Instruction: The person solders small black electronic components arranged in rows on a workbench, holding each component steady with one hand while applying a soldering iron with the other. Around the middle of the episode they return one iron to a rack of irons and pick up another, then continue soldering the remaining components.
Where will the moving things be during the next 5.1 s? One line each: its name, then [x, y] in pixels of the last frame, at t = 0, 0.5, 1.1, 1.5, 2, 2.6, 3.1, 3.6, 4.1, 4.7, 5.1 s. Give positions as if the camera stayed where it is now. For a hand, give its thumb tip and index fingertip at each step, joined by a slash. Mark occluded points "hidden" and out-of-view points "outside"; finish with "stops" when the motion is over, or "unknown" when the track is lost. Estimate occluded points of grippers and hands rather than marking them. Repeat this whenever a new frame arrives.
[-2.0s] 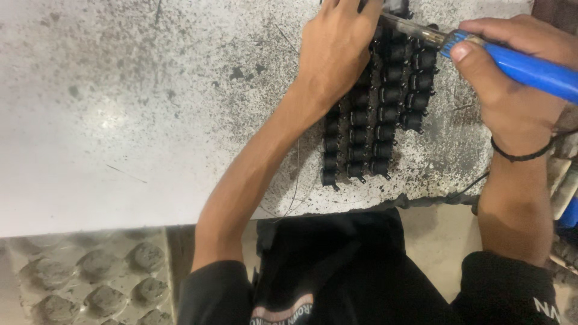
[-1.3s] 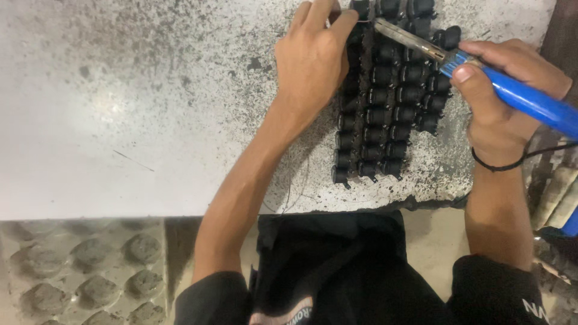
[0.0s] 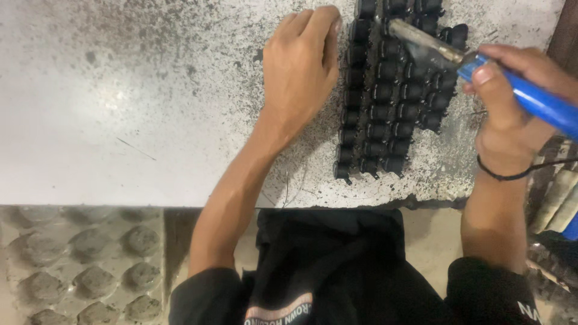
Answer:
blue-handled soldering iron: [504, 81] [479, 102] [479, 91] [502, 99] [474, 127] [472, 119] [464, 154] [453, 156] [445, 161] [461, 173] [448, 178]
thin solder wire: [370, 29] [365, 44] [366, 53] [366, 59] [366, 66] [364, 61] [361, 86] [364, 87] [366, 85] [363, 99] [360, 108]
left hand: [329, 33]/[336, 18] [344, 54]/[356, 37] [354, 59]/[361, 44] [344, 59]/[347, 51] [343, 81]/[357, 59] [353, 72]/[350, 63] [337, 100]/[351, 81] [343, 100]/[355, 82] [348, 103]/[359, 85] [336, 106]/[343, 96] [342, 117]/[352, 105]
right hand: [475, 73]/[480, 59] [456, 97]/[464, 76] [455, 91]/[461, 72] [472, 91]/[474, 77] [446, 122]/[458, 99] [442, 113]/[457, 92] [434, 142]/[450, 125] [419, 144]/[440, 119] [410, 146]/[431, 120] [435, 159]/[452, 139] [420, 168]/[438, 147]

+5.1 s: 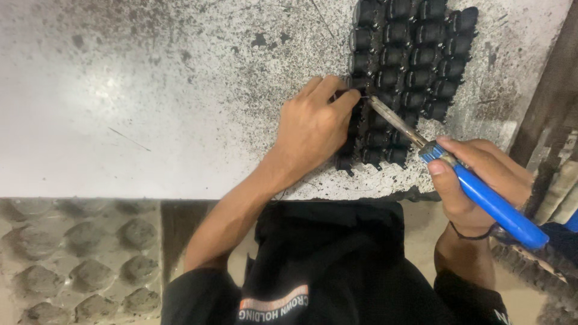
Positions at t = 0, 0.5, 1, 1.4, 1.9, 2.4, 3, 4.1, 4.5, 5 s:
blue-handled soldering iron: [456, 171] [452, 176] [453, 195] [424, 206] [460, 210] [440, 216] [453, 225] [422, 247] [430, 261] [415, 265]
thin solder wire: [364, 97] [366, 95] [356, 117] [366, 114] [361, 126] [356, 137] [341, 147] [355, 158] [343, 174] [348, 174]
left hand: [344, 106]/[355, 94] [357, 105]/[358, 94] [341, 125]/[348, 115] [349, 130]/[357, 113] [323, 145]/[339, 127] [339, 146]/[350, 134] [320, 166]/[335, 148] [344, 169]/[350, 155] [313, 185]/[334, 169] [332, 186]/[344, 172]
right hand: [427, 160]/[445, 138] [423, 164]/[443, 141] [434, 189]/[445, 168] [393, 193]/[403, 178] [436, 199]/[449, 177] [415, 199]/[427, 179] [428, 211]/[440, 194] [399, 234]/[411, 214] [411, 248]/[422, 228] [395, 247]/[406, 228]

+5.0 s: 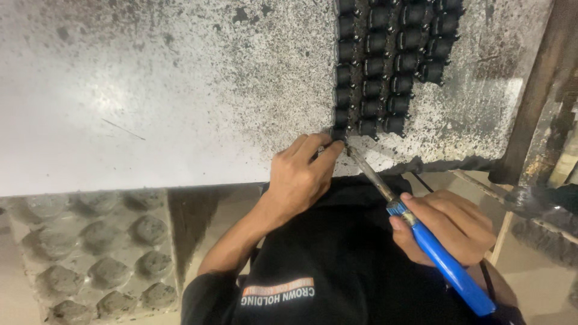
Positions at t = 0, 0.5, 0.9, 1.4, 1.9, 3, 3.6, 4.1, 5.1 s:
blue-handled soldering iron: [415, 227] [444, 220] [555, 215] outside outside stops
blue soldering iron with long cream tape wrap: hidden hidden outside outside outside outside outside [576, 202] [501, 168]
left hand: [329, 160]/[340, 143] [317, 164]/[328, 151] [396, 198]/[411, 196] [394, 182]/[398, 179] [393, 182]/[398, 179] [398, 180]/[401, 176] [400, 180]/[404, 174] [407, 182]/[412, 182] [143, 194]/[142, 186]
right hand: [397, 215]/[407, 194] [424, 210]/[432, 189] [539, 214]/[542, 206] outside outside outside outside [548, 208]/[575, 216] [517, 187]/[497, 140]

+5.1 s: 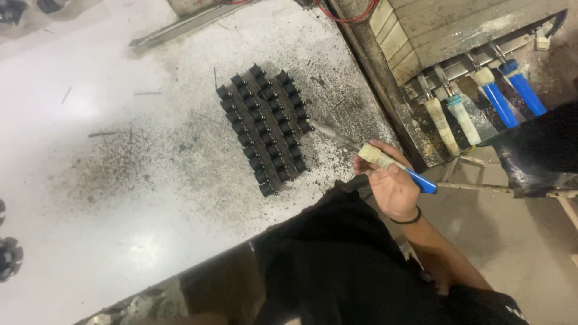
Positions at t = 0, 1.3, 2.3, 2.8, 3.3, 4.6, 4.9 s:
blue soldering iron with long cream tape wrap: [377, 158] [364, 162] [377, 156] [340, 208] [335, 206] [335, 198] [339, 198]
left hand: [138, 279]/[138, 274] [239, 203]/[239, 198] [258, 192]/[257, 184] [261, 194]/[262, 184] [262, 192]/[263, 184] [261, 193]/[266, 184] [265, 191]/[266, 187]
right hand: [395, 165]/[370, 143] [374, 164]/[358, 144] [382, 154]/[372, 144] [337, 212]/[329, 197] [330, 210]/[321, 195] [333, 199]/[324, 186] [335, 200]/[327, 186]

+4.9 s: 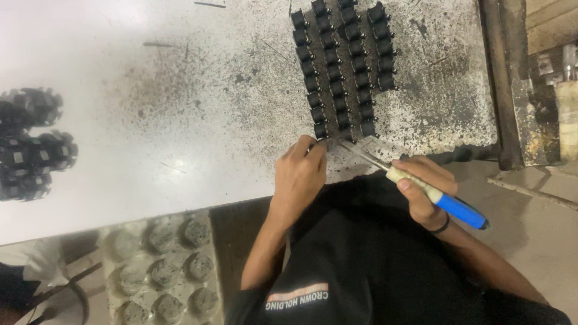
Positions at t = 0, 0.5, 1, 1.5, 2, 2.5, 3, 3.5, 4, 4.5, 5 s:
blue soldering iron with long cream tape wrap: [408, 181] [405, 184] [407, 178] [436, 167] [404, 167] [406, 165] [405, 163] [403, 166] [403, 164] [404, 148] [403, 145]
thin solder wire: [324, 140] [324, 141] [324, 140] [325, 134] [326, 129] [329, 128] [328, 126] [328, 127] [328, 124] [323, 109] [326, 110]
left hand: [321, 152]/[324, 148] [321, 152]/[323, 144] [321, 150]/[324, 145] [304, 158]/[311, 152] [316, 142]/[322, 128] [318, 138]/[323, 128] [322, 140]/[324, 128] [319, 135]/[323, 127] [321, 133]/[324, 125] [306, 116]/[318, 100] [320, 119]/[321, 111]
right hand: [401, 182]/[395, 164] [400, 184]/[393, 163] [403, 180]/[396, 158] [433, 170]/[423, 148] [401, 168]/[395, 147] [403, 164]/[394, 145] [397, 164]/[392, 145] [400, 166]/[394, 146] [400, 164]/[396, 144] [399, 146]/[394, 130] [400, 144]/[392, 129]

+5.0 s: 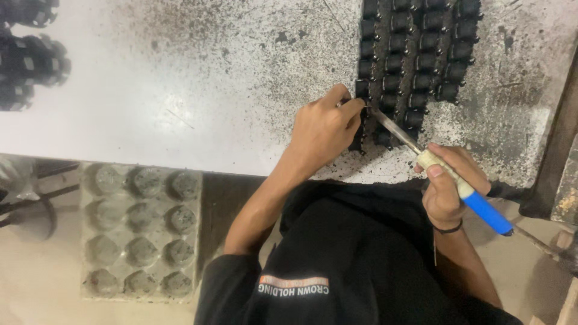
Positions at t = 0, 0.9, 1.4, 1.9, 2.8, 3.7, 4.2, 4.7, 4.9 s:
blue soldering iron with long cream tape wrap: [438, 169] [445, 166] [436, 166] [438, 165] [431, 162] [436, 147] [440, 142] [444, 144] [445, 143]
thin solder wire: [368, 107] [366, 106] [370, 106] [369, 105] hidden [369, 86] stops
left hand: [357, 114]/[362, 106] [356, 109]/[359, 105] [355, 112]/[363, 105] [359, 115]/[360, 109] [355, 105]/[362, 101] [351, 96]/[360, 86] [358, 89]/[361, 88] stops
right hand: [436, 168]/[431, 148] [442, 166]/[437, 144] [433, 165]/[429, 143] [433, 163]/[429, 142] [425, 160]/[422, 137] [430, 145]/[428, 126] [435, 140]/[431, 119] [436, 144]/[434, 123] [438, 142]/[436, 121]

